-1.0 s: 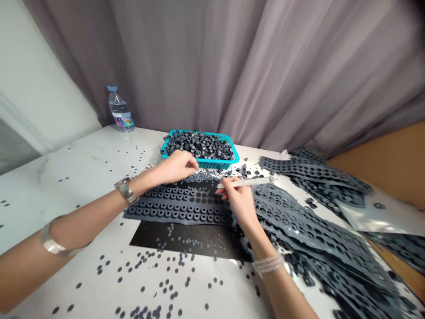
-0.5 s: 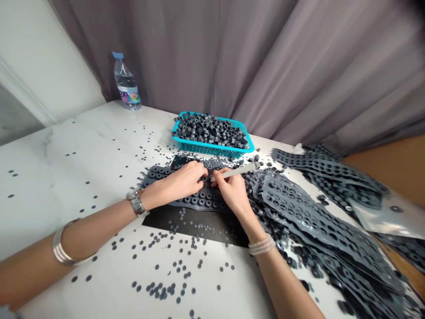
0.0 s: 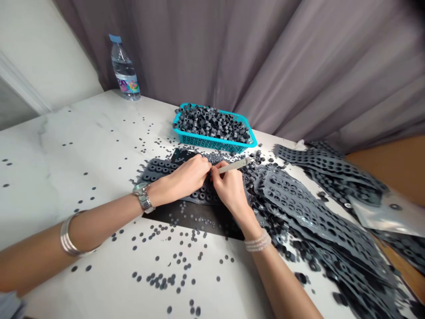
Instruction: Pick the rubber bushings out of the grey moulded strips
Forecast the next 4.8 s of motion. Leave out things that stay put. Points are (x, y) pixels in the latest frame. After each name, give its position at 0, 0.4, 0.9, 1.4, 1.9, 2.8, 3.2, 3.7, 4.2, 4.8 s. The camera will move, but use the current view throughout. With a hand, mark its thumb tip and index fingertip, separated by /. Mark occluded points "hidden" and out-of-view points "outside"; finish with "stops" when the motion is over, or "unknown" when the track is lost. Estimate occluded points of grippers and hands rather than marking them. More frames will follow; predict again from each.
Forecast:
slim off-white picking tool: (230, 167) (237, 168) (254, 172) (253, 171) (236, 167) (226, 168) (230, 168) (226, 166) (247, 166) (232, 164)
small black rubber bushing: hidden (200, 149) (206, 155) (211, 155) (185, 164) hidden hidden hidden hidden hidden
small black rubber bushing: hidden hidden hidden hidden hidden hidden hidden (203, 172) (195, 161) hidden
left hand: (205, 172)/(206, 177) (202, 148)/(202, 149) (204, 153)/(205, 152) (207, 154)/(209, 152) (192, 156)/(193, 159) (199, 173)/(198, 178) (198, 176)/(200, 178) (200, 169)/(200, 171) (196, 156)/(195, 155) (201, 170)/(204, 169)
right hand: (215, 167)/(213, 177) (217, 165)/(215, 174) (231, 161)/(227, 170) (230, 161)/(228, 170) (213, 164)/(212, 173) (208, 169)/(207, 180) (208, 168)/(207, 178) (207, 169)/(206, 178) (224, 159)/(220, 168) (212, 163)/(210, 173)

